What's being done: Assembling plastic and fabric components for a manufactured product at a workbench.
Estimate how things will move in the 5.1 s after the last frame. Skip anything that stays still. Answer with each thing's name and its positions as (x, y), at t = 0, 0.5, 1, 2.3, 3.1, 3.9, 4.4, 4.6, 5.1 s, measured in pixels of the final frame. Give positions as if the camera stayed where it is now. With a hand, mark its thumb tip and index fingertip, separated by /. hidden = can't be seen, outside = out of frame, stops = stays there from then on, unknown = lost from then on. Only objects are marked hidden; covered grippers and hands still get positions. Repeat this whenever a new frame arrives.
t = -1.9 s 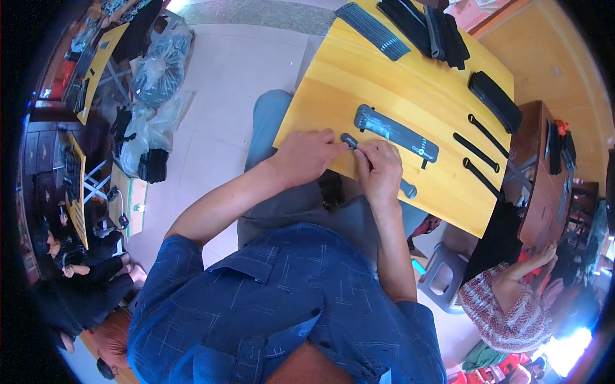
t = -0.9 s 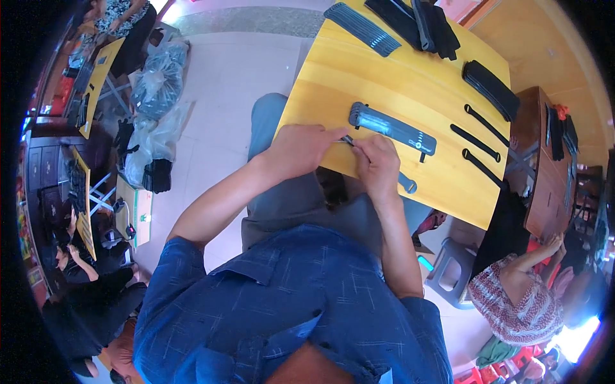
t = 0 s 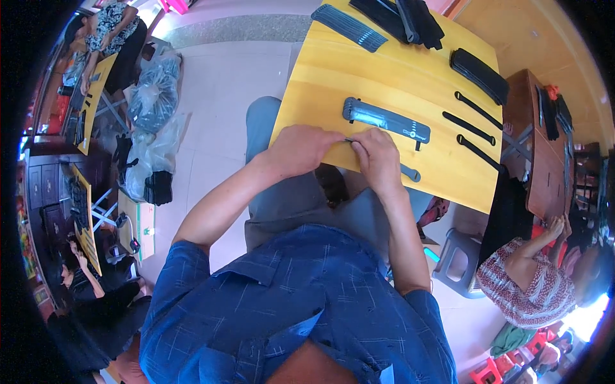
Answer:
grey hook-and-loop strap with logo: (407, 172) (409, 172) (408, 173) (408, 179) (411, 179) (346, 139) (408, 178) stops

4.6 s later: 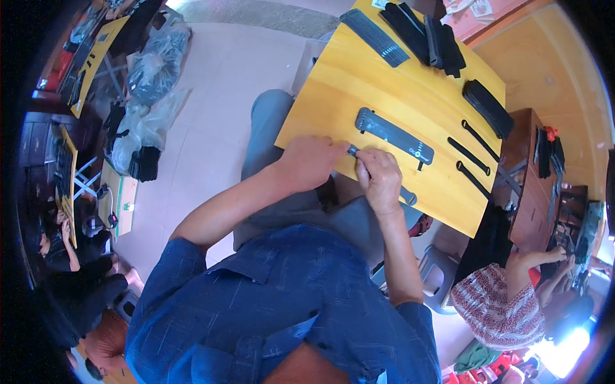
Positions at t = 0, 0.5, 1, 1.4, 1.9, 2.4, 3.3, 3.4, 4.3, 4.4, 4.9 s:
yellow-handled screwdriver: hidden hidden (334, 155) hidden hidden hidden hidden hidden (323, 172) (326, 174) (337, 178)
left hand: (328, 160)/(342, 147) (327, 161)/(340, 150) (328, 156)/(342, 148) (327, 155)/(341, 152) (325, 154)/(340, 153) (329, 153)/(339, 153) (329, 148)/(341, 152) (327, 149)/(338, 152) (342, 180)/(335, 180) (343, 183)/(339, 182) (345, 186)/(342, 184)
right hand: (361, 160)/(361, 153) (358, 162)/(359, 157) (359, 162)/(360, 157) (356, 162)/(358, 157) (356, 163)/(357, 159) (352, 158)/(356, 159) (351, 157)/(349, 156) (350, 157)/(348, 154) (349, 175)/(350, 172) (349, 178)/(352, 176) (353, 183)/(356, 182)

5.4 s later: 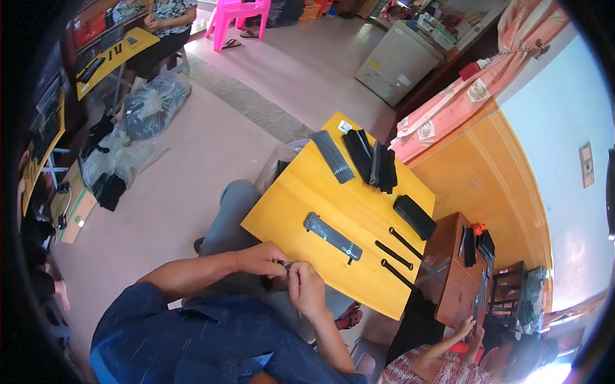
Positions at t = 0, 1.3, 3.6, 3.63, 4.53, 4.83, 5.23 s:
grey hook-and-loop strap with logo: hidden (298, 263) (307, 253) (308, 254) (184, 154) (268, 155) (350, 197)
grey hook-and-loop strap with logo: hidden hidden hidden hidden (388, 298) (353, 289) (345, 296)
yellow-handled screwdriver: (281, 263) (278, 263) (285, 255) (285, 258) (174, 167) (245, 158) (326, 174)
left hand: (285, 277)/(277, 277) (297, 275)/(282, 274) (300, 257)/(294, 264) (300, 261)/(294, 266) (172, 139)/(180, 154) (264, 148)/(265, 160) (338, 175)/(334, 185)
right hand: (292, 272)/(294, 271) (295, 270)/(298, 277) (315, 247)/(307, 260) (313, 249)/(305, 261) (422, 302)/(407, 303) (399, 304)/(385, 304) (380, 299)/(366, 305)

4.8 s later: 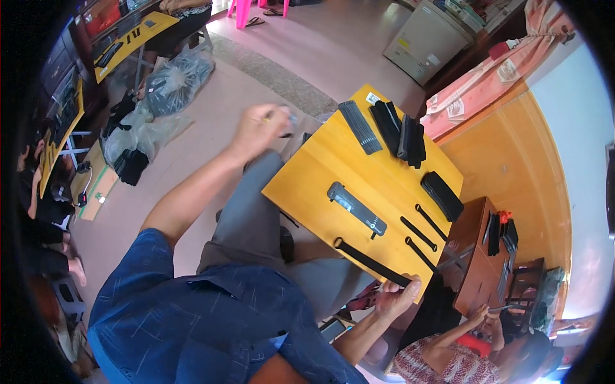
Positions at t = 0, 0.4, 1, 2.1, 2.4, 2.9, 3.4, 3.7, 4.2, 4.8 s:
grey hook-and-loop strap with logo: (290, 117) (375, 167) (358, 167) stops
grey hook-and-loop strap with logo: (373, 264) (365, 271) (362, 264) (346, 247) (338, 257) (339, 236) (350, 221) stops
yellow-handled screwdriver: (265, 120) (352, 141) (329, 141) (351, 150) stops
left hand: (286, 110)/(287, 124) (363, 143)/(360, 153) (324, 141)/(322, 139) (326, 247)/(331, 239) (315, 247)/(315, 240) (319, 230)/(322, 228) (323, 202)/(323, 204) (322, 195)/(321, 200) stops
right hand: (419, 283)/(405, 283) (400, 277)/(385, 283) (399, 269)/(383, 276) (387, 254)/(374, 258) (364, 258)/(362, 260) (368, 261)/(368, 255) (380, 245)/(381, 242) stops

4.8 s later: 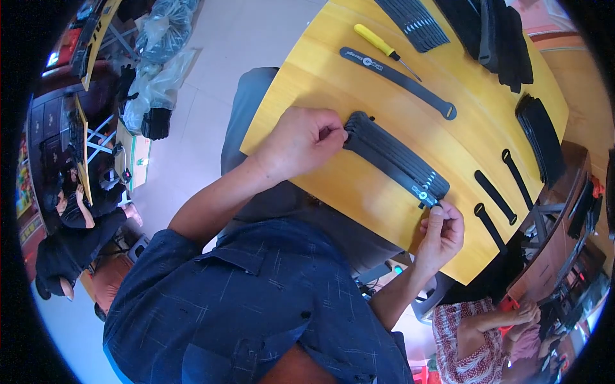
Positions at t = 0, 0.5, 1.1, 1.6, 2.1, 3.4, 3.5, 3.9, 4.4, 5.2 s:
left hand: (343, 134)/(334, 142) (343, 133)/(334, 139) (341, 132)/(333, 140) (340, 130)/(331, 138) (345, 126)/(336, 129) (366, 201)/(391, 161) (365, 201)/(390, 158) (338, 195)/(361, 136) (329, 196)/(352, 137) (356, 194)/(391, 148)
right hand: (437, 207)/(441, 205) (437, 206)/(441, 204) (438, 204)/(440, 202) (435, 201)/(436, 200) (437, 193)/(437, 196) (380, 186)/(411, 161) (379, 186)/(411, 162) (371, 195)/(411, 170) unknown

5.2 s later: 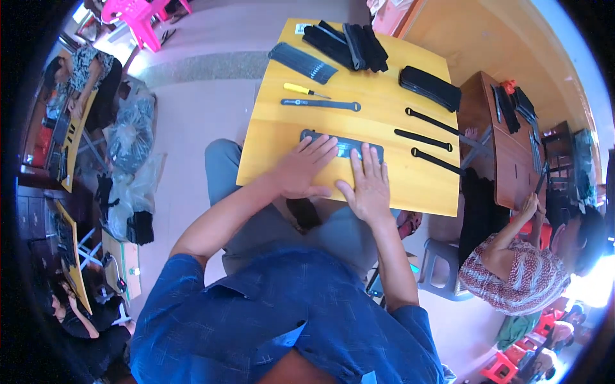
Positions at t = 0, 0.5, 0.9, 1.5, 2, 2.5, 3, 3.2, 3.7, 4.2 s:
grey hook-and-loop strap with logo: (321, 104) (321, 104) (321, 104) (312, 110) (310, 142) (343, 185) (331, 127) (335, 90) (340, 160) (338, 157)
left hand: (328, 193)/(334, 149) (304, 181)/(303, 139) (289, 187)/(282, 155) (287, 189)/(284, 166) (311, 169)/(300, 137) (309, 187)/(314, 188) (289, 132)/(291, 141) (273, 99)/(282, 97) (302, 155)/(299, 160) (302, 152)/(297, 157)

